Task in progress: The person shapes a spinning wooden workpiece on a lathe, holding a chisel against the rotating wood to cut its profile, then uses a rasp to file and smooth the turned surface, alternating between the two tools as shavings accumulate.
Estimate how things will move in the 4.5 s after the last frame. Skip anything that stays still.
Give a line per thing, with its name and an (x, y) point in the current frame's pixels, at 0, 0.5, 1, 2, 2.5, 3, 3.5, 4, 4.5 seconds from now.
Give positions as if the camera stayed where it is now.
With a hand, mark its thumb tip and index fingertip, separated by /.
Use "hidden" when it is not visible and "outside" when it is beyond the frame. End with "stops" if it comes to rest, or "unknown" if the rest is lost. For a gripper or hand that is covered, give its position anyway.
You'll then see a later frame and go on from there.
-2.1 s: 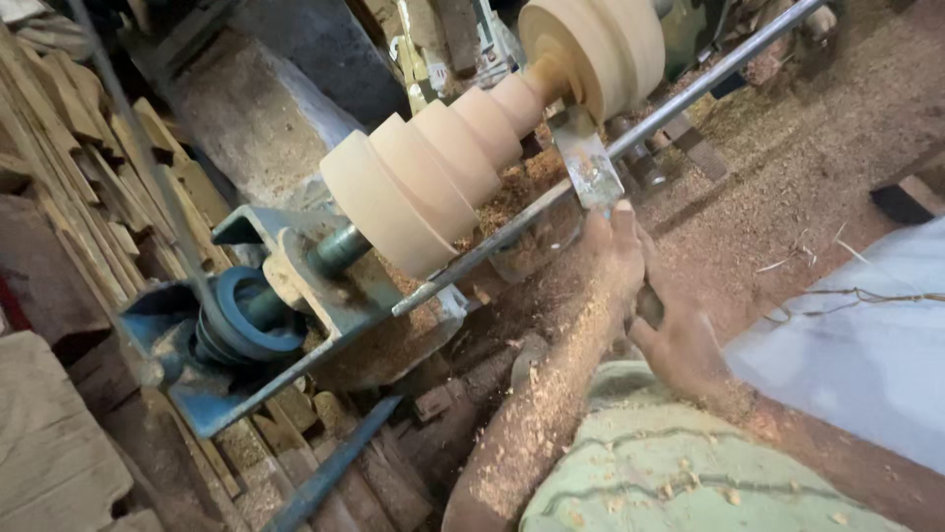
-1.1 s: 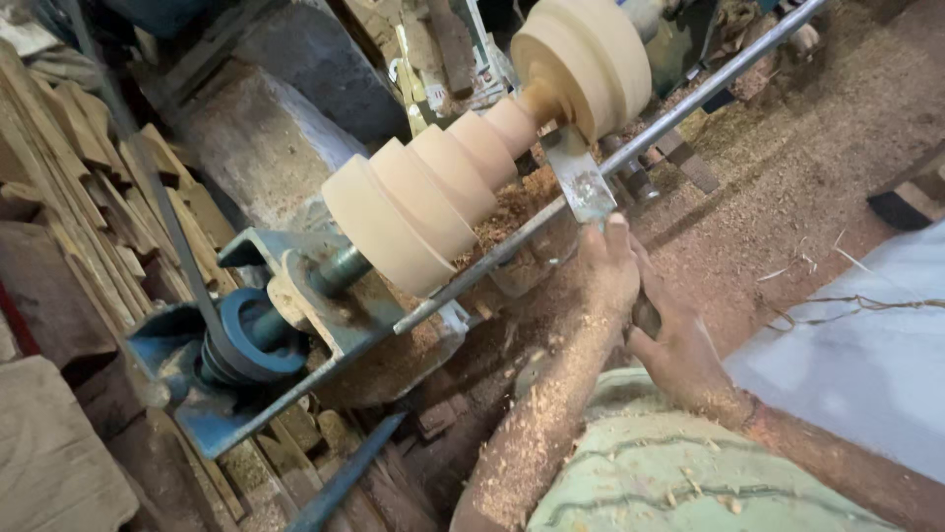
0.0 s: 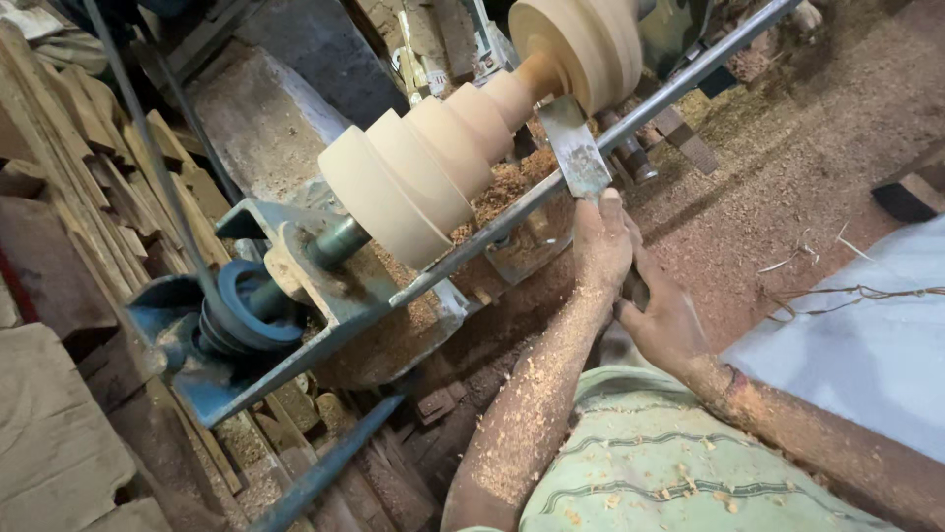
left hand: (611, 191)/(617, 212) (617, 201)/(620, 216) (618, 203)/(626, 220) (627, 206)/(632, 215) (623, 194)/(624, 205) (624, 192)/(629, 208) (629, 184)/(633, 199) (597, 208)/(588, 218) (616, 192)/(631, 206)
right hand: (612, 301)/(628, 233) (624, 308)/(635, 234) (625, 309)/(635, 232) (635, 313)/(643, 235) (637, 311)/(639, 222) (642, 307)/(645, 227) (642, 299)/(646, 224) (635, 309)/(642, 231) (636, 303)/(640, 236)

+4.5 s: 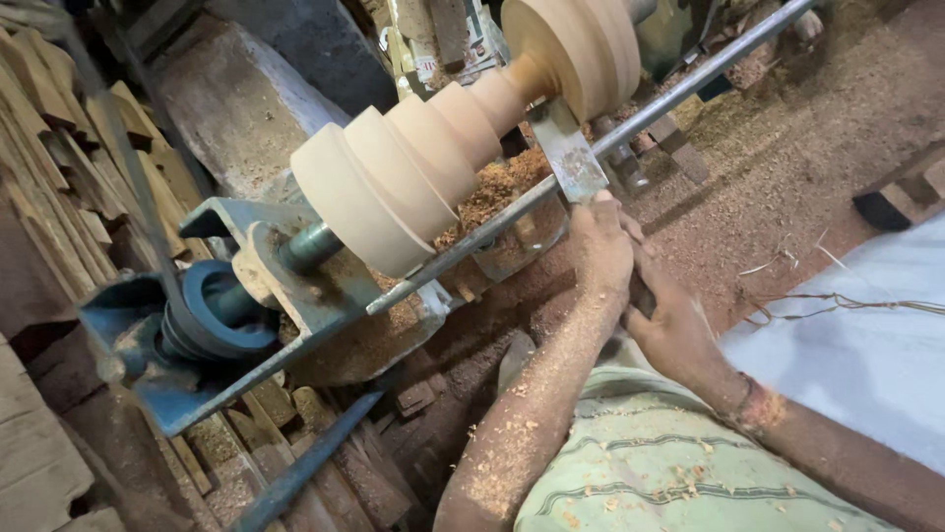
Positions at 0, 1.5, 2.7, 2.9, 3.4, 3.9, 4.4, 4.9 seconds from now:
wide flat chisel with blue-collared wooden handle: (591, 202) (586, 208) (572, 209) (572, 207) (575, 206) (569, 208) stops
left hand: (604, 192)/(618, 207) (594, 198)/(612, 210) (680, 242)/(645, 209) (681, 240)/(640, 207) (685, 236)/(645, 200) (682, 235)/(648, 199) (672, 234)/(637, 206) (672, 230)/(639, 199)
right hand: (619, 306)/(625, 238) (617, 310)/(625, 236) (604, 313)/(618, 266) (604, 313)/(613, 262) (602, 312)/(614, 259) (596, 313)/(606, 264) stops

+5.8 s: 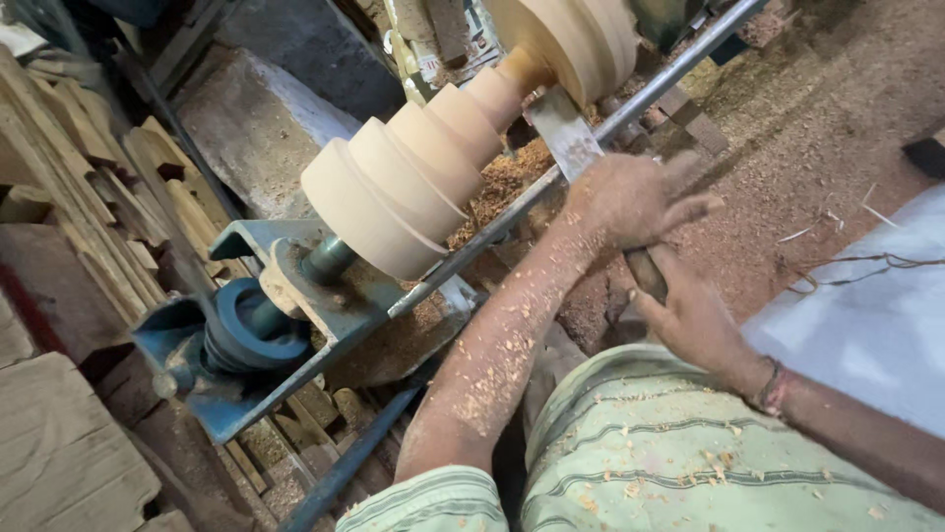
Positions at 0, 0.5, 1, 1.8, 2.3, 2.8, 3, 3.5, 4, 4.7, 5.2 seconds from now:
wide flat chisel with blue-collared wooden handle: (594, 186) (597, 179) (591, 178) (594, 177) (600, 170) (608, 165) (608, 163) (610, 168) stops
left hand: (717, 205)/(681, 173) (721, 198)/(689, 154) (720, 196)/(680, 158) (721, 193)/(682, 156) (732, 174)/(687, 146) (599, 176)/(630, 179) (609, 158)/(638, 169) (630, 164)/(640, 184) (639, 168)/(645, 184) (642, 164)/(648, 176) (643, 168)/(650, 185)
right hand: (634, 292)/(643, 236) (636, 279)/(644, 226) (633, 285)/(639, 233) (638, 283)/(644, 225) (652, 274)/(653, 218) (654, 268)/(658, 192) (652, 264)/(658, 187) (663, 272)/(659, 206) (668, 273)/(666, 205) (675, 275)/(665, 201) (678, 277)/(667, 201)

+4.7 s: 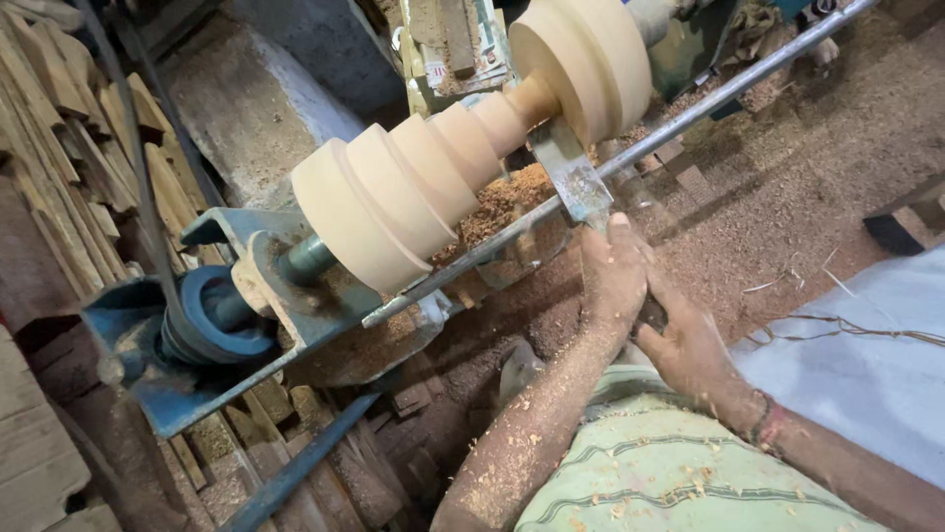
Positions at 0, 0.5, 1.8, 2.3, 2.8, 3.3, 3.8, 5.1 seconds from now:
left hand: (621, 214)/(625, 225) (621, 218)/(626, 233) (609, 219)/(620, 230) (606, 224)/(615, 231) (601, 226)/(614, 238) (611, 232)/(617, 249) (579, 221)/(585, 235) (679, 238)/(648, 187)
right hand: (638, 324)/(638, 253) (641, 327)/(639, 254) (637, 326)/(634, 252) (631, 332)/(629, 255) (625, 329)/(623, 255) (637, 332)/(632, 258) (637, 331)/(633, 255) (630, 326)/(630, 277)

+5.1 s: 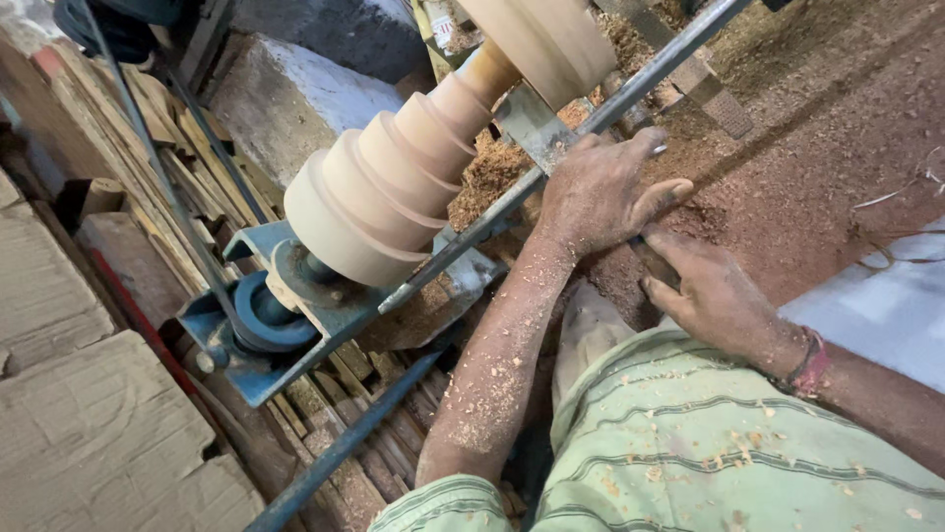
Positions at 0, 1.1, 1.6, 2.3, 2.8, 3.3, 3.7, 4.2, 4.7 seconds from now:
wide flat chisel with blue-collared wooden handle: (580, 182) (573, 185) (718, 260) (527, 110) stops
left hand: (688, 189)/(658, 131) (682, 192)/(655, 136) (685, 334)/(674, 281) (568, 310)/(564, 303) (558, 308)/(555, 306) (550, 319)/(547, 318) (542, 326)/(537, 324) (557, 323)/(552, 327) (585, 294)/(581, 294)
right hand: (649, 286)/(648, 232) (631, 289)/(635, 234) (777, 350)/(783, 277) (545, 153)/(556, 142) (660, 170)/(661, 152) (641, 145)/(636, 138) (656, 167)/(649, 153) (697, 91)/(719, 72) (709, 108)/(705, 107)

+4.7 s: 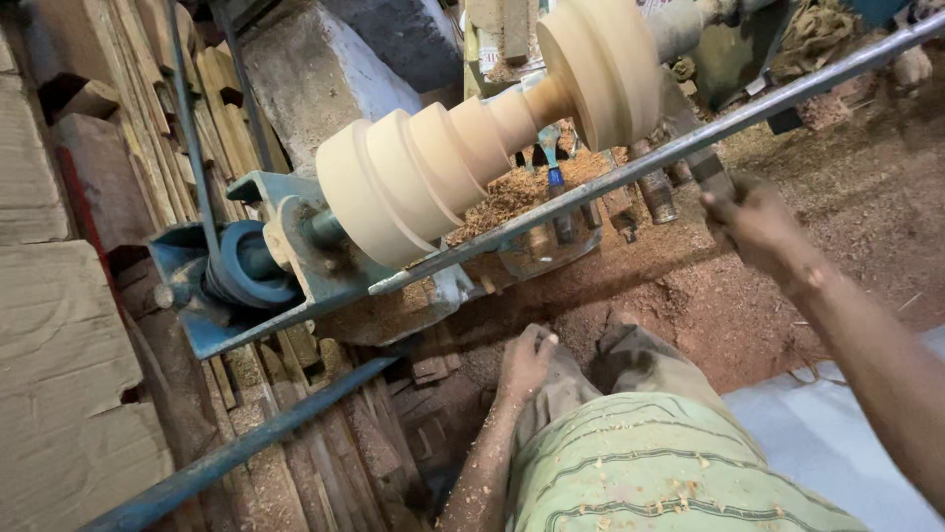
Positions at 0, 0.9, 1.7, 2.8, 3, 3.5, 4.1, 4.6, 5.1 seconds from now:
long flat metal rasp with pointed tip: (692, 140) (685, 318) (705, 225) (690, 209) (686, 206) (733, 262) (725, 270) (736, 258) (755, 249)
left hand: (554, 336)/(549, 336) (628, 242)/(650, 240) (600, 183)/(644, 200) (608, 180)/(643, 190) (612, 183)/(644, 194) (671, 209)/(666, 202) (666, 184)/(668, 187) (668, 182)/(673, 184) (668, 176)/(677, 179)
right hand: (706, 197)/(701, 196) (751, 410)/(748, 343) (749, 330)/(723, 253) (762, 306)/(737, 245) (761, 297)/(733, 233) (803, 362)/(794, 293) (800, 388)/(802, 307) (831, 372)/(833, 300) (854, 353)/(841, 279)

